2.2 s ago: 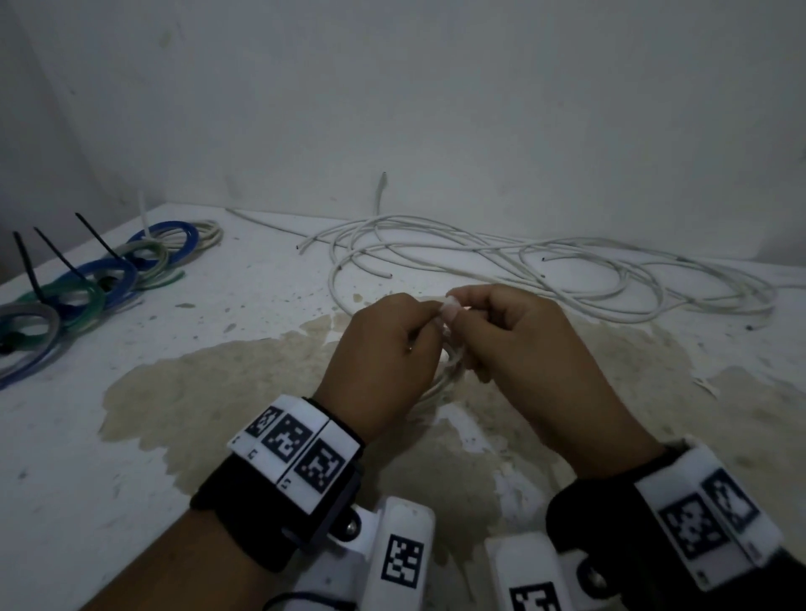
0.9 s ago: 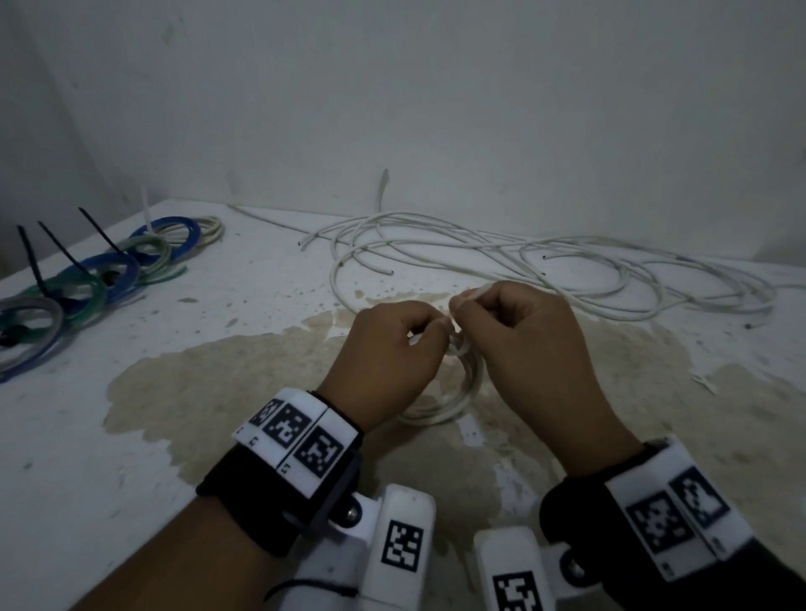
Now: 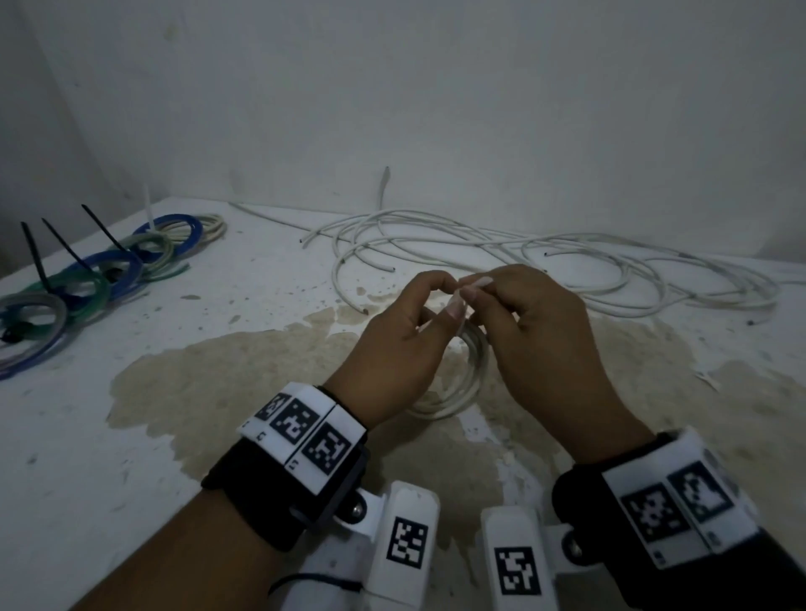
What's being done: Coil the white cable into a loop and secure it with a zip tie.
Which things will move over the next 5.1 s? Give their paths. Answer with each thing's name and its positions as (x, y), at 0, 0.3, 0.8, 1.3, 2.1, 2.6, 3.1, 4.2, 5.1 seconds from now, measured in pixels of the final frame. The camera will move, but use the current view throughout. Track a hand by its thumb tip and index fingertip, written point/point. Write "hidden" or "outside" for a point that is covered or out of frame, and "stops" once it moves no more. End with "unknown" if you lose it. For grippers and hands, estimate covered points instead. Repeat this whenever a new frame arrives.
white cable: (453, 375) (455, 377) (457, 367) (463, 380) (444, 348) (437, 328) (128, 315) outside outside
white zip tie: (469, 290) (465, 289) (481, 282) (477, 306) (424, 269) (365, 266) outside outside outside
left hand: (462, 294)/(468, 287) (457, 303)/(463, 292) (460, 312)/(459, 309) (451, 317)/(456, 329) (420, 290)/(426, 284) (387, 299)/(402, 282) (44, 329)/(58, 312) outside outside
right hand: (470, 287)/(453, 294) (465, 289)/(454, 295) (504, 256)/(485, 257) (472, 299)/(461, 291) (463, 304)/(478, 268) (456, 292)/(446, 310) (226, 239)/(223, 281) (251, 295)/(233, 328) (251, 294)/(234, 329)

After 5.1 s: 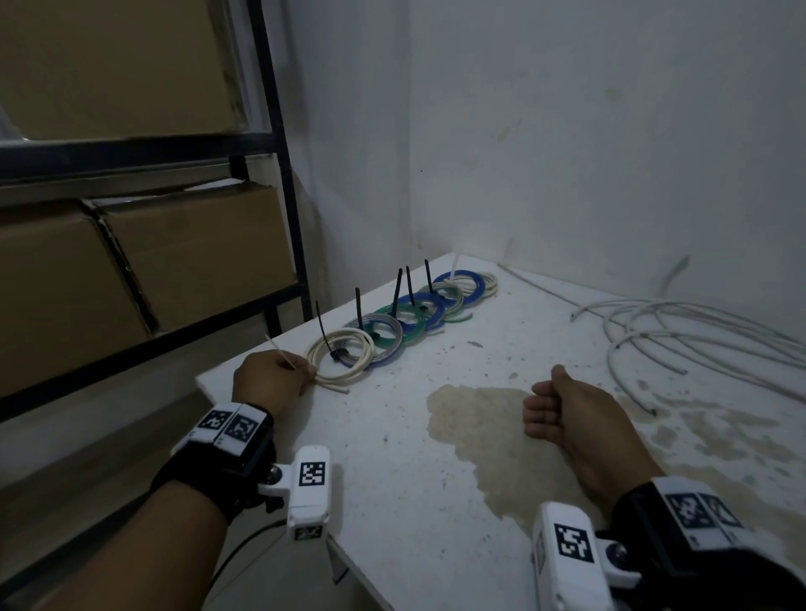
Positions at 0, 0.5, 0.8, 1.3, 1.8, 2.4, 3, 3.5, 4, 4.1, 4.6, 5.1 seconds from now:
white cable: (665, 335) (665, 335) (665, 335) (665, 335) (685, 319) outside (672, 261) (602, 308) (639, 268) (642, 271) (599, 225) (556, 262)
left hand: (315, 365)/(312, 370) (315, 343)/(261, 323) (424, 286)/(429, 286) (673, 369)/(639, 367) (668, 321)/(682, 322) outside (704, 135)/(758, 135) (633, 248)/(644, 274) (658, 276)/(672, 313) (691, 265)/(694, 310) (613, 148)/(672, 170) (582, 183)/(620, 213)
right hand: (552, 364)/(530, 390) (561, 364)/(536, 391) (659, 371)/(644, 392) outside outside outside outside (802, 291)/(790, 295) outside outside outside/(787, 317) (791, 454)/(796, 439)

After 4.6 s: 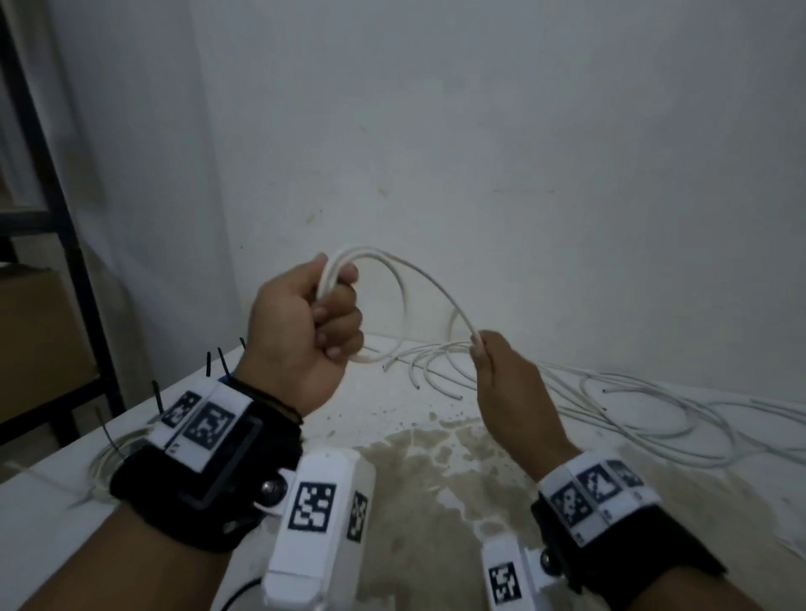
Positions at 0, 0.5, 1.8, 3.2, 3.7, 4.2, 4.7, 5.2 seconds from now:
white cable: (375, 296) (350, 329) (440, 405) (499, 443) (573, 323) (553, 383) (546, 423) (532, 429)
left hand: (325, 260)/(352, 278) (324, 278)/(351, 299) (420, 326)/(442, 376) (497, 345)/(488, 358) (530, 420)/(521, 504) (453, 358)/(467, 347) (501, 374)/(544, 372) (526, 377)/(545, 389)
right hand: (476, 341)/(466, 356) (481, 449)/(472, 439) (457, 345)/(451, 383) (499, 371)/(504, 421) (640, 274)/(611, 302) (639, 347)/(610, 362) (582, 367)/(577, 410) (579, 396)/(583, 433)

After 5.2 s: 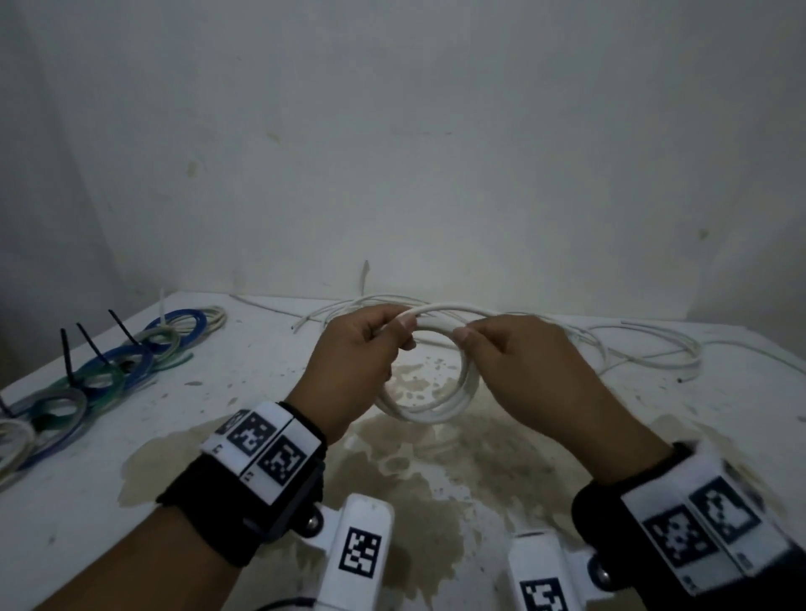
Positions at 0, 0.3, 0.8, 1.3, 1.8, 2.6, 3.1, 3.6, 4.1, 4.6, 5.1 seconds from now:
white cable: (428, 365) (456, 371) (537, 429) (623, 464) (602, 461) (568, 442) (505, 406) (473, 399) (465, 405) (475, 422) (480, 427)
black zip tie: hidden hidden hidden hidden hidden outside (530, 396) (466, 374) (471, 339) (453, 342) (467, 361)
left hand: (409, 313)/(428, 322) (433, 315)/(452, 334) (501, 353)/(521, 362) (604, 381)/(633, 397) (572, 394)/(594, 409) (530, 383)/(541, 411) (472, 364)/(485, 370) (442, 359)/(450, 368) (461, 363)/(468, 370) (473, 365)/(476, 353) (476, 360)/(473, 339)
right hand: (458, 324)/(465, 360) (472, 316)/(460, 293) (541, 366)/(523, 375) (618, 376)/(624, 396) (749, 419)/(742, 443) outside (566, 411)/(555, 419) (495, 378)/(487, 387) (480, 374)/(467, 346) (480, 371)/(474, 350) (488, 362)/(489, 340)

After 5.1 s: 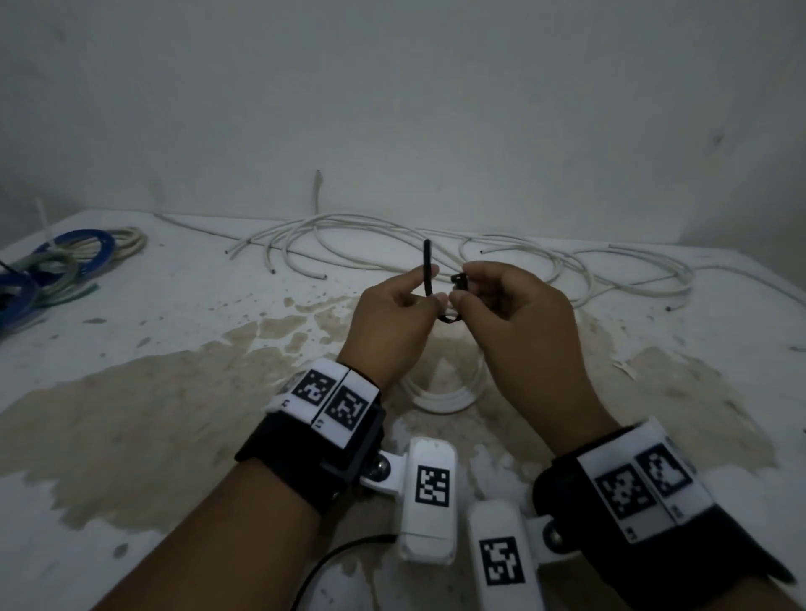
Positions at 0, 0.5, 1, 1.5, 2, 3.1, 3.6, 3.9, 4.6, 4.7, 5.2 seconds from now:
white cable: (445, 368) (456, 369) (457, 369) (462, 372) (468, 374) (473, 369) (479, 368) (479, 374) (482, 385) (486, 386) (479, 358)
black zip tie: (431, 290) (466, 282) (469, 281) (471, 299) (485, 289) (474, 297) (482, 281) (485, 280) (489, 294) (498, 287) (457, 292)
left hand: (442, 289)/(440, 263) (453, 291)/(464, 277) (456, 293)/(464, 279) (461, 294)/(476, 285) (477, 300)/(495, 296) (476, 296)/(483, 276) (485, 294)/(488, 285) (474, 303)/(481, 297) (483, 307)/(495, 302) (489, 312)/(495, 310) (453, 293)/(470, 287)
right hand: (456, 289)/(458, 261) (486, 272)/(475, 254) (493, 270)/(481, 254) (476, 285)/(470, 272) (476, 282)/(471, 287) (486, 284)/(466, 272) (507, 258)/(495, 249) (483, 277)/(478, 272) (484, 288)/(474, 292) (498, 282)/(487, 283) (490, 298)/(484, 276)

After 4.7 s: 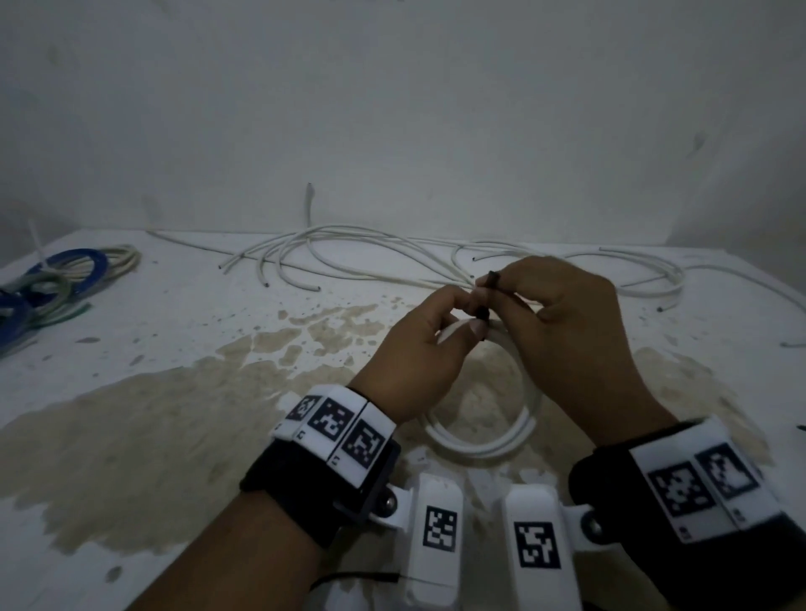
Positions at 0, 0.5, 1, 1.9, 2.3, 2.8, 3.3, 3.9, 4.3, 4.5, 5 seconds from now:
white cable: (480, 393) (473, 364) (462, 354) (486, 369) (431, 384) (164, 250) (171, 265) stops
black zip tie: (487, 294) (448, 300) (415, 266) (438, 295) (366, 354) (125, 238) (139, 252) (130, 250) stops
white cable: hidden hidden hidden hidden hidden hidden hidden hidden (496, 235) (496, 235) (515, 241)
left hand: (480, 318)/(486, 317) (444, 301)/(460, 294) (427, 285)/(448, 284) (425, 294)/(451, 310) (372, 342)/(378, 347) (134, 271)/(150, 263) (128, 272)/(132, 274) (121, 264)/(112, 266) (296, 254)/(301, 259) (389, 280)/(396, 282) (389, 301)/(397, 300)
right hand: (488, 289)/(477, 290) (481, 305)/(475, 283) (478, 294)/(469, 311) (491, 301)/(476, 312) (389, 313)/(374, 299) (345, 265)/(346, 295) (363, 269)/(353, 286) (367, 277)/(355, 289) (411, 271)/(421, 298) (503, 294)/(501, 307) (523, 266)/(522, 274)

